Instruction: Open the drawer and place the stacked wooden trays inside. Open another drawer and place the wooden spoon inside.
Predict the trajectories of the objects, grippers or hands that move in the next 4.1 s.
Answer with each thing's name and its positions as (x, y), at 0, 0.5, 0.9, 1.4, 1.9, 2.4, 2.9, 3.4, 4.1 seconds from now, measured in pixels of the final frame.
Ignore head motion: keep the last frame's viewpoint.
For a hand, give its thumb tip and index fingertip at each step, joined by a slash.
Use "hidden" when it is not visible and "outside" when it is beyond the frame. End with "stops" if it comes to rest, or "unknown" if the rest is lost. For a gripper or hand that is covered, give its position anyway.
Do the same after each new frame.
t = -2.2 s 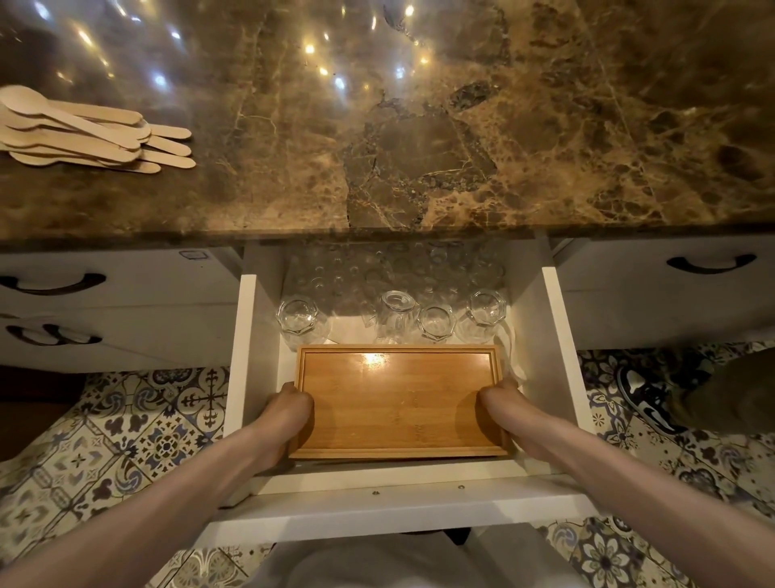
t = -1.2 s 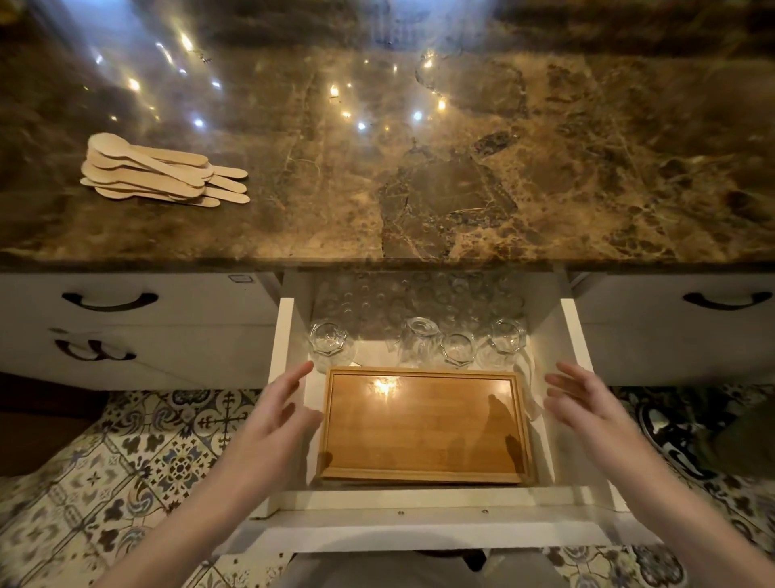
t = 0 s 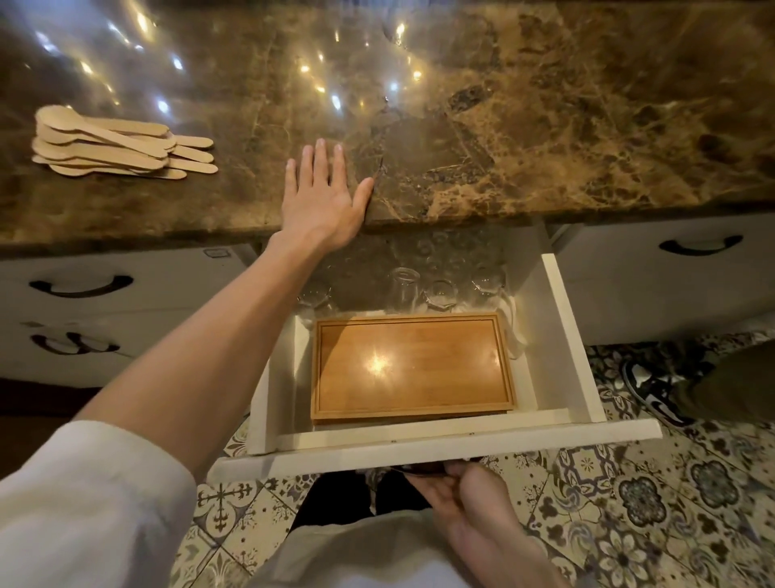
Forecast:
white drawer with black handle: (430, 446) (429, 356) (418, 300) (414, 267) stops
white drawer with black handle: (87, 284) (87, 284) (87, 284) (87, 284) (87, 284) (87, 284) (87, 284) (80, 284) (59, 363)
left hand: (365, 180)/(334, 144) (365, 177)/(334, 141) (365, 175)/(334, 138) (365, 170)/(332, 133) (364, 169)/(331, 134) (203, 166)/(220, 149) outside outside outside
right hand: (433, 466)/(422, 446) (427, 383)/(427, 366) (420, 323)/(426, 306) (416, 283)/(412, 270) (414, 268)/(407, 258) (301, 300)/(290, 296) (91, 294)/(83, 295) (96, 279)/(68, 283) (70, 377)/(47, 373)

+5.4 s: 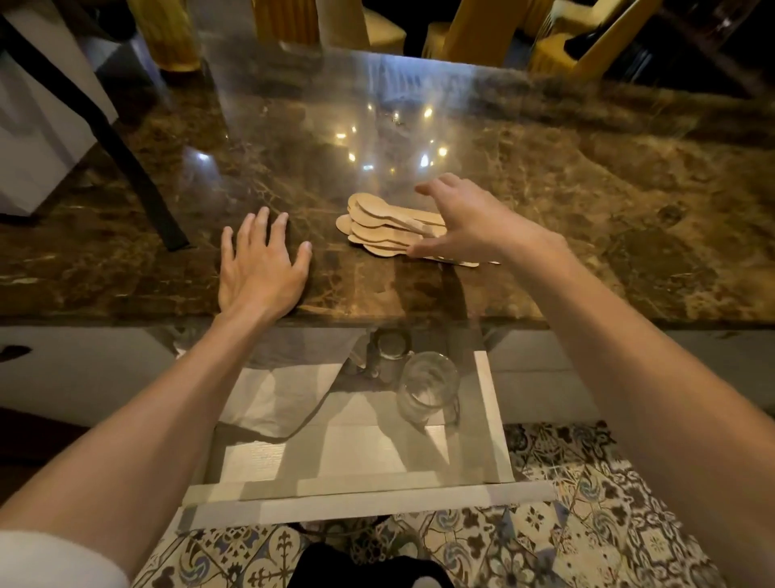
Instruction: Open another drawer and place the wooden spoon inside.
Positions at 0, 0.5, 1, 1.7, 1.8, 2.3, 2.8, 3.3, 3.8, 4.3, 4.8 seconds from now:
bunch of wooden spoons: (409, 232) (407, 232) (403, 229) (385, 345) (373, 359) (346, 436) (380, 447) (380, 446) (389, 450) stops
right hand: (406, 252)/(410, 186) (403, 257)/(403, 216) (393, 249)/(402, 237) (336, 386)/(347, 367) (337, 400)/(345, 378) (349, 460)/(348, 436) (415, 449)/(403, 440) (402, 458)/(403, 446) (421, 336)/(387, 339) (431, 548)/(424, 554) (362, 525)/(344, 513)

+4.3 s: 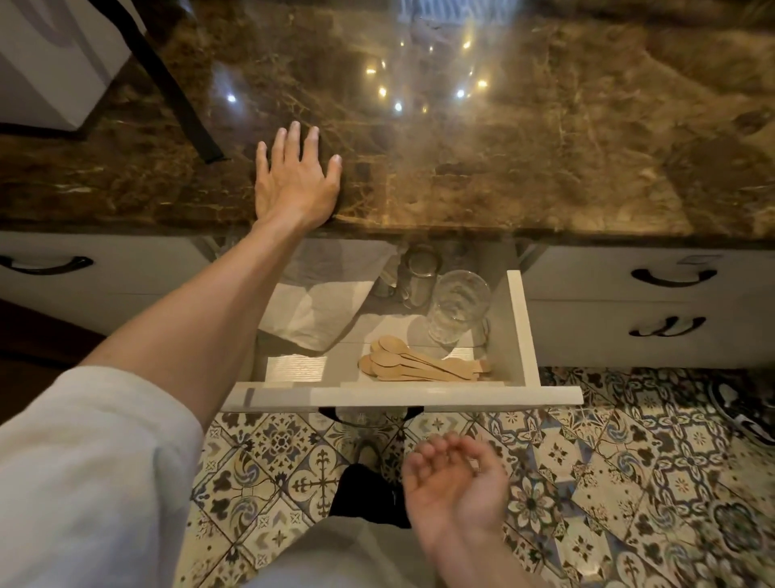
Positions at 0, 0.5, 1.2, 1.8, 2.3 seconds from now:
white drawer with black handle: (378, 396) (378, 397) (379, 329) (371, 269) (373, 265)
right hand: (456, 433)/(449, 437) (391, 418)/(375, 409) (395, 340)/(372, 344) (392, 273)/(369, 276) (390, 273)/(375, 282)

